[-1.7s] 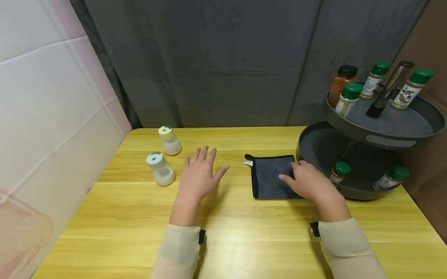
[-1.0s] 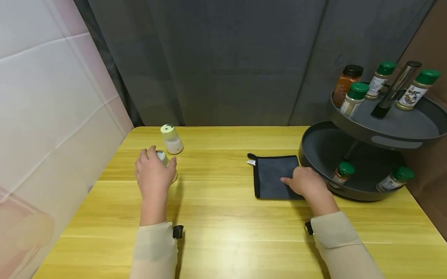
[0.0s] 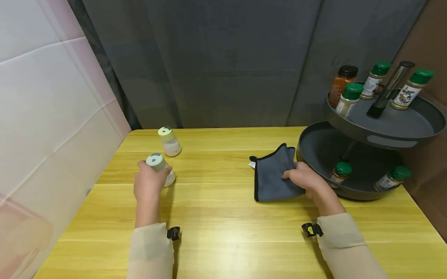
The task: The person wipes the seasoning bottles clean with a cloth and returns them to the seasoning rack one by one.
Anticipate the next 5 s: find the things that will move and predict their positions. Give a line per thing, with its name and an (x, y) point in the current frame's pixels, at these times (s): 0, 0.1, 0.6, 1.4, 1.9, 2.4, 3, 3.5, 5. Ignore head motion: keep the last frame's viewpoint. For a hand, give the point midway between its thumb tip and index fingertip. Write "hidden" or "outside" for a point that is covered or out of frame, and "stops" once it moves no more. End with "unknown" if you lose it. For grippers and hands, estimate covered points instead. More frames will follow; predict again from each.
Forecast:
glass shaker with pale blue cap: (161, 168) (161, 168) (183, 164) (232, 174) (246, 177) hidden hidden hidden (245, 180)
gray cloth with black trim: (277, 176) (277, 174) (282, 166) (288, 154) (273, 149) (244, 168) (248, 163) (251, 160) (250, 157)
left hand: (148, 165) (150, 166) (176, 156) (229, 165) (244, 169) unknown
right hand: (276, 169) (273, 168) (275, 156) (288, 141) (263, 160) (240, 171) (245, 165) (246, 162) (242, 159)

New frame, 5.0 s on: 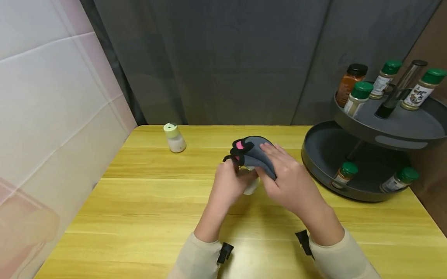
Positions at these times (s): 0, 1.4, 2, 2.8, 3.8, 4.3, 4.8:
glass shaker with pale blue cap: (249, 178) (253, 179) (252, 173) (257, 167) (260, 166) (252, 164) (250, 162)
gray cloth with black trim: (255, 155) (251, 148) (255, 147) (273, 140) (281, 150) (273, 165) (272, 157)
left hand: (247, 165) (248, 164) (247, 163) (252, 160) (254, 158) (245, 151) (243, 150)
right hand: (247, 157) (242, 151) (243, 149) (257, 146) (267, 149) (257, 160) (254, 165)

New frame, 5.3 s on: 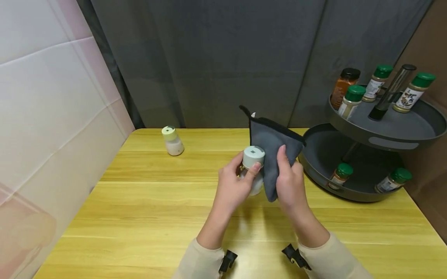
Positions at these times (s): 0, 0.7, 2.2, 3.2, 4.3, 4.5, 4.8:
glass shaker with pale blue cap: (254, 168) (252, 167) (253, 165) (251, 160) (243, 161) (237, 157) (252, 161)
gray cloth with black trim: (275, 150) (269, 158) (273, 149) (272, 159) (263, 173) (264, 170) (279, 144)
left hand: (247, 156) (245, 155) (244, 152) (244, 148) (232, 141) (233, 146) (244, 150)
right hand: (261, 155) (255, 152) (258, 152) (252, 161) (248, 160) (255, 155) (266, 144)

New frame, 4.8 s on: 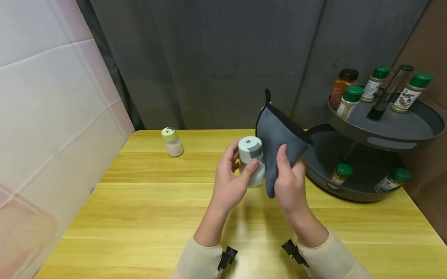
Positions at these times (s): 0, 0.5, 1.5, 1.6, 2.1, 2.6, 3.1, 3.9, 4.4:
gray cloth with black trim: (279, 144) (267, 158) (266, 165) (269, 153) (268, 166) (276, 148) (275, 152) (272, 149) (265, 170)
right hand: (265, 144) (249, 156) (249, 157) (254, 147) (251, 161) (259, 147) (258, 148) (255, 147) (247, 163)

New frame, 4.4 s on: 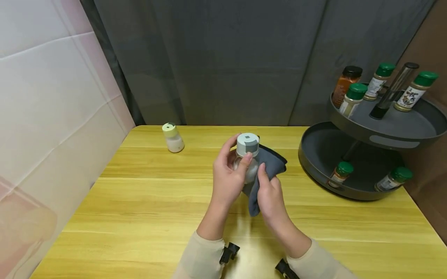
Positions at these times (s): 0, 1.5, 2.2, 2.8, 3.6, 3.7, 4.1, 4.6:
gray cloth with black trim: (266, 167) (277, 143) (271, 157) (263, 170) (269, 157) (273, 147) (264, 169) (265, 167)
right hand: (248, 160) (258, 144) (253, 150) (247, 155) (250, 151) (252, 148) (247, 161) (245, 164)

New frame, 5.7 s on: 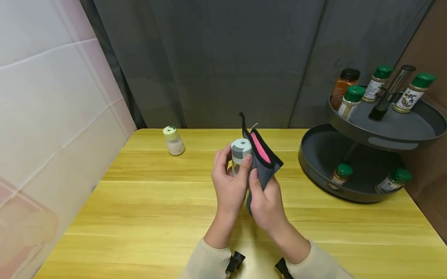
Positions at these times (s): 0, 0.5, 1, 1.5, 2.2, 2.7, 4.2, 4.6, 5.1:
glass shaker with pale blue cap: (241, 159) (250, 163) (249, 164) (243, 162) (246, 162) (237, 169) (248, 166) (242, 164) (240, 166)
gray cloth with black trim: (263, 159) (272, 155) (270, 153) (265, 164) (267, 153) (262, 173) (268, 158) (262, 171) (258, 173)
left hand: (237, 150) (245, 152) (243, 153) (237, 150) (240, 151) (224, 147) (241, 152) (236, 150) (233, 152)
right hand: (243, 162) (250, 156) (250, 152) (245, 158) (245, 155) (249, 164) (248, 157) (243, 167) (238, 172)

